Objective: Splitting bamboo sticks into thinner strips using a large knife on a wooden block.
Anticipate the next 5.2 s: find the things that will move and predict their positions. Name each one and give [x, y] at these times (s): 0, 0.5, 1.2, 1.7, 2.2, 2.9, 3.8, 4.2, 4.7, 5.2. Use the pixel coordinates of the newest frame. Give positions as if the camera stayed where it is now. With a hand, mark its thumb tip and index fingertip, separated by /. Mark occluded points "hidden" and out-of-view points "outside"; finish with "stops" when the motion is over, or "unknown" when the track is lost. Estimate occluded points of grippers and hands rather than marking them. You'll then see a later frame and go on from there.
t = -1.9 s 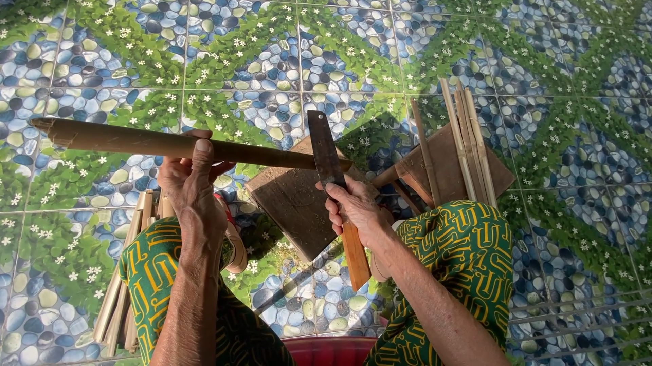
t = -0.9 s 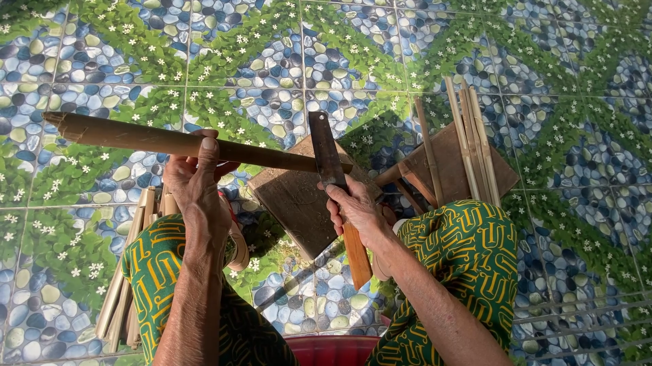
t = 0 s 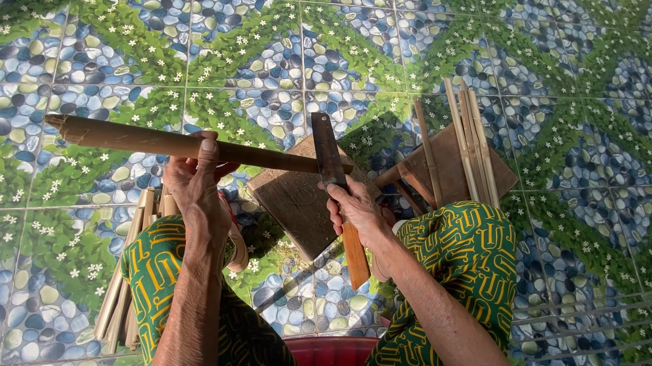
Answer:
split bamboo piece: [200, 147] [203, 148] [219, 154] [235, 147] [272, 179] [319, 211] [319, 206] [288, 176] [295, 175] [295, 173]
large knife with wooden handle: [339, 198] [338, 202] [338, 200] [337, 187] [320, 202] [334, 192] [345, 194] [337, 197] [323, 200] [322, 197]
left hand: [210, 138]/[213, 134] [209, 140]/[211, 138] [223, 142]/[226, 139] [244, 141]/[248, 142] [254, 140]/[255, 143] [295, 163]/[284, 151] [326, 210]/[329, 195] [301, 171]/[294, 176] [301, 173]/[291, 181] [300, 173]/[291, 184]
right hand: [328, 187]/[321, 186] [326, 184]/[318, 184] [327, 182]/[319, 183] [316, 189]/[318, 192] [305, 215]/[309, 207] [312, 196]/[319, 185] [330, 178]/[327, 171] [329, 187]/[320, 183] [321, 206]/[321, 203] [322, 206]/[320, 202]

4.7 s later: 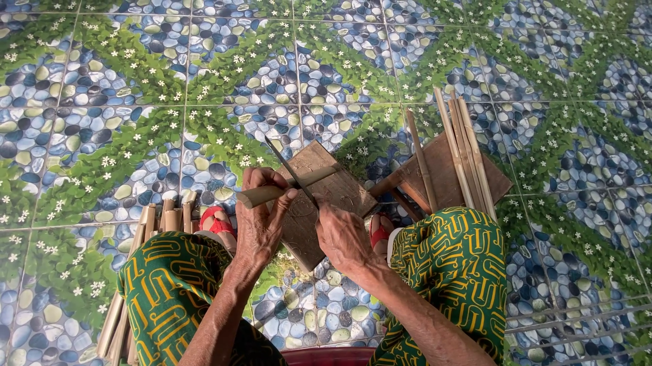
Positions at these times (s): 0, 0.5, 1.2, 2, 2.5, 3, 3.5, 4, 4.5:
large knife with wooden handle: [318, 209] [316, 207] [319, 211] [322, 210] [321, 210] [331, 216] [322, 220] stops
left hand: [293, 184]/[284, 192] [293, 184]/[284, 195] [293, 183]/[282, 192] [291, 182]/[279, 182] [290, 180]/[280, 181] [284, 179]/[272, 174] [268, 177]/[260, 175] stops
right hand: [316, 215]/[315, 212] [316, 216]/[314, 212] [321, 212]/[319, 209] [312, 205]/[311, 219] [321, 216]/[320, 217] [321, 200]/[315, 202] [312, 201]/[316, 209] stops

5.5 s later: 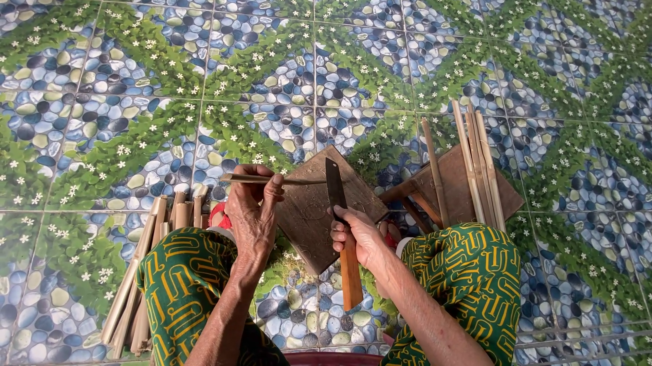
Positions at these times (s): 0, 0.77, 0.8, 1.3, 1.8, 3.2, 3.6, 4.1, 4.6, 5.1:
split bamboo piece: [285, 181] [285, 180] [286, 180] [296, 188] [295, 184] [293, 184] [288, 181] [274, 175] stops
large knife with wooden handle: [342, 228] [334, 218] [332, 217] [329, 218] [327, 215] [343, 213] [339, 215] [329, 225] [322, 228] [320, 225]
left hand: [278, 173]/[268, 174] [282, 175]/[270, 172] [284, 175]/[272, 174] [297, 183]/[285, 182] [294, 181]/[282, 180] [294, 181]/[282, 177] [286, 178]/[275, 168] [266, 171]/[258, 169] stops
right hand: [334, 208]/[330, 211] [325, 214]/[324, 208] [326, 213]/[325, 203] [328, 222]/[324, 207] [329, 224]/[325, 203] [326, 213]/[324, 215] [323, 211]/[317, 204] [323, 209]/[321, 213] [314, 209]/[316, 215] [309, 206]/[313, 213]

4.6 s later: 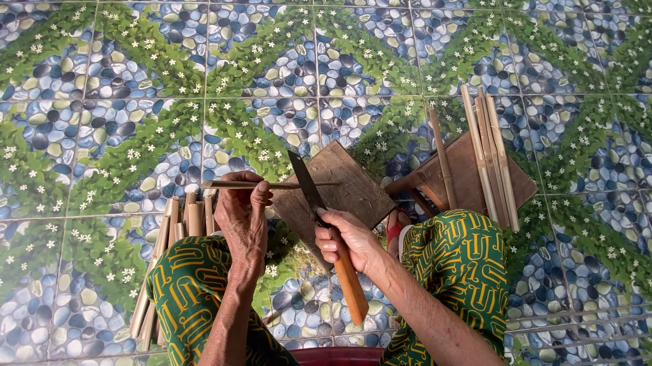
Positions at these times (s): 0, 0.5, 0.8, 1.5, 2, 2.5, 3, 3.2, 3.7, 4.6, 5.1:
split bamboo piece: [271, 185] [272, 186] [273, 187] [261, 184] [268, 184] [265, 184] [309, 211] [320, 210] [317, 194] [311, 179] [309, 178]
large knife with wooden handle: [327, 230] [324, 229] [322, 230] [327, 229] [327, 232] [347, 216] [343, 212] stops
left hand: [262, 182]/[256, 182] [267, 182]/[259, 182] [269, 182]/[259, 182] [251, 176]/[240, 176] [289, 183]/[275, 175] [296, 186]/[286, 174] [298, 184]/[302, 178] [295, 185]/[306, 178] [305, 189]/[306, 184] [307, 193]/[308, 189] [310, 192]/[310, 189]
right hand: [318, 212]/[321, 217] [313, 210]/[317, 217] [311, 213]/[313, 218] [320, 213]/[317, 219] [318, 220]/[318, 224] [335, 209]/[336, 214] [331, 235]/[336, 209] [327, 221]/[331, 200] [327, 223]/[333, 195] [325, 226]/[332, 227] [322, 226]/[330, 226]

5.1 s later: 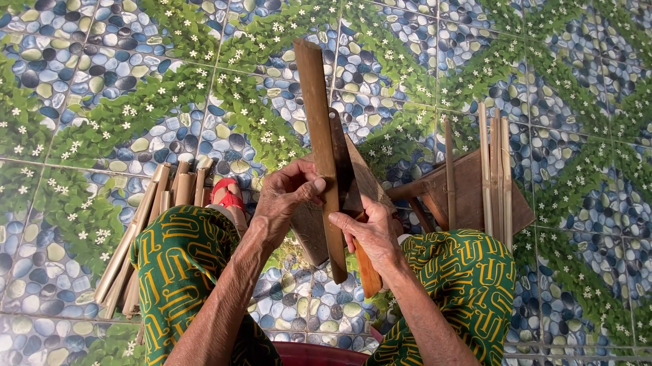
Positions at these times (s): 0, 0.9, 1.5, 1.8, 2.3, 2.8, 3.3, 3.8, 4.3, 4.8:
split bamboo piece: [324, 165] [323, 174] [331, 175] [345, 176] [368, 179] [343, 198] [326, 202] [328, 207] stops
large knife with wooden handle: [354, 205] [351, 207] [354, 208] [362, 205] [387, 194] [385, 189] [353, 192] [359, 184] [352, 190] [354, 187]
left hand: [324, 179]/[323, 177] [314, 170]/[319, 174] [328, 184]/[326, 175] [358, 203]/[342, 176] [350, 210]/[360, 175] [344, 211]/[349, 177] [331, 211]/[333, 179] stops
right hand: [328, 218]/[336, 219] [325, 218]/[332, 218] [333, 210]/[337, 209] [345, 199]/[348, 201] [394, 182]/[380, 185] [375, 186]/[385, 178] [351, 200]/[354, 189] [356, 190]/[358, 179] [352, 197]/[350, 185] [352, 198]/[351, 186]

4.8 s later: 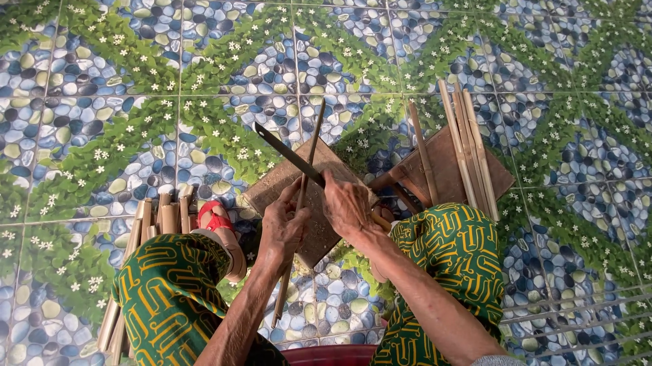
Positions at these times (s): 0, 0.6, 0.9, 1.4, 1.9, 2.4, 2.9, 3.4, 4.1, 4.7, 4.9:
split bamboo piece: [298, 209] [297, 213] [296, 215] [299, 226] [298, 226] [299, 225] [298, 227] [299, 226] [302, 213] [325, 191] [318, 194]
large knife with wooden handle: [327, 184] [321, 187] [319, 190] [315, 212] [319, 206] [319, 208] [322, 207] [322, 206] [333, 187] [361, 163] [349, 166]
left hand: [305, 212]/[303, 181] [301, 214]/[298, 183] [302, 218]/[297, 190] [306, 226]/[297, 210] [307, 228]/[293, 207] [306, 229]/[292, 209] [307, 229]/[295, 206] [308, 230]/[297, 206] [309, 213]/[314, 193] [322, 203]/[327, 201] [316, 197]/[319, 202]
right hand: [327, 195]/[324, 184] [320, 196]/[318, 185] [320, 194]/[318, 181] [312, 219]/[312, 209] [319, 217]/[317, 207] [318, 221]/[319, 208] [326, 218]/[324, 206] [323, 214]/[323, 201] [330, 183]/[328, 193] [342, 142]/[348, 174] [325, 157]/[340, 183]

